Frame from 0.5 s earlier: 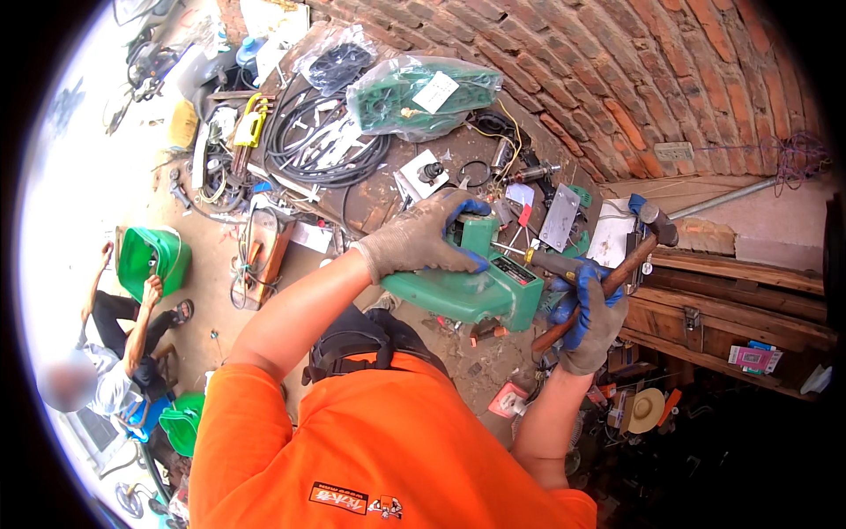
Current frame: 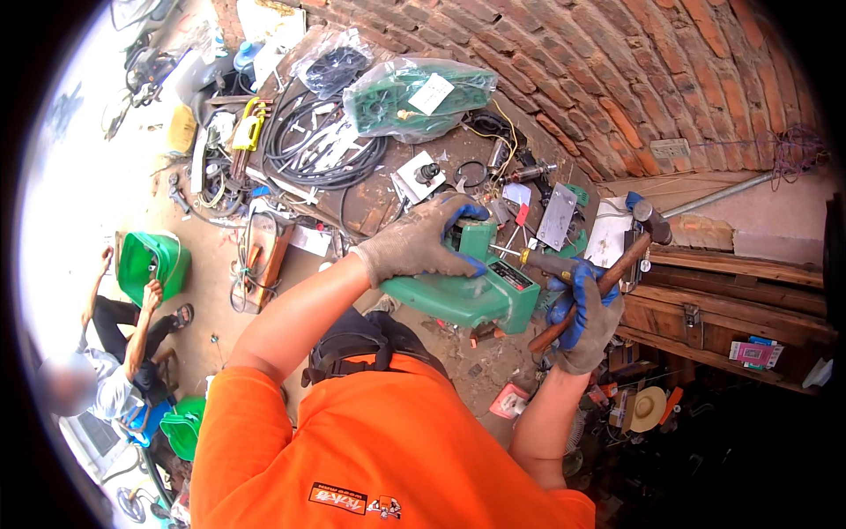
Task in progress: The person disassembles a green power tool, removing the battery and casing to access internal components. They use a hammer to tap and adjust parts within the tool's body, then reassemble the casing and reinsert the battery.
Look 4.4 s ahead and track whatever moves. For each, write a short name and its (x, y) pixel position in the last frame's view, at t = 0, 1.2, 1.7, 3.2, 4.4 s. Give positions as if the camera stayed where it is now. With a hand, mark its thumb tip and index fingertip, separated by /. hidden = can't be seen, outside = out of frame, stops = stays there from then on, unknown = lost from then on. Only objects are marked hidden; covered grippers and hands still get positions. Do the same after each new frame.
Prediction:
wooden-handled hammer: (616, 271) (610, 259) (598, 305) (610, 254) (609, 266)
left hand: (474, 274)/(478, 216) (493, 254)/(501, 237) (485, 251)/(494, 235) (462, 273)/(468, 200) (480, 263)/(500, 227)
right hand: (585, 267)/(574, 265) (574, 264)/(568, 256) (583, 334)/(603, 309) (581, 255)/(574, 245) (578, 266)/(574, 256)

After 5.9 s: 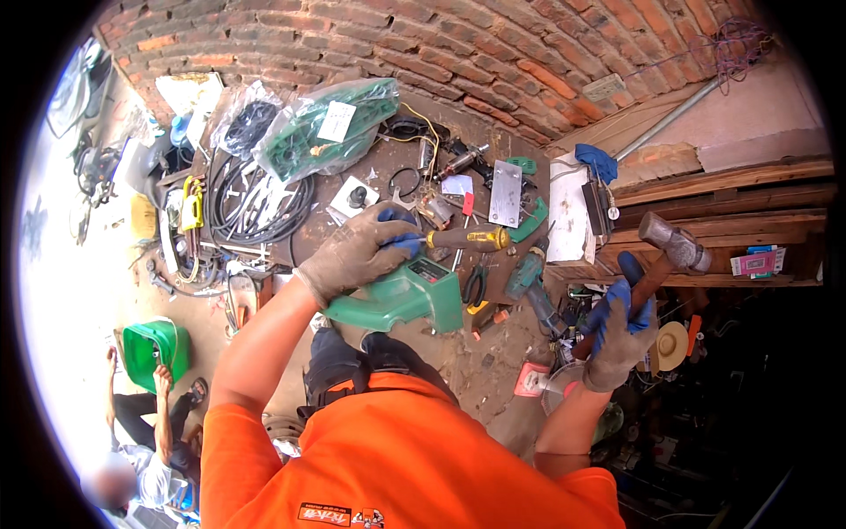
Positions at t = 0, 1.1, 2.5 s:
wooden-handled hammer: (649, 283) (562, 241) (544, 257)
yellow-handled screwdriver: (453, 238) (483, 250) (471, 251)
left hand: (408, 255)/(414, 234) (412, 280)/(401, 216) (421, 257)/(435, 235)
right hand: (606, 285)/(618, 258) (525, 251)/(519, 236) (509, 264)/(511, 238)

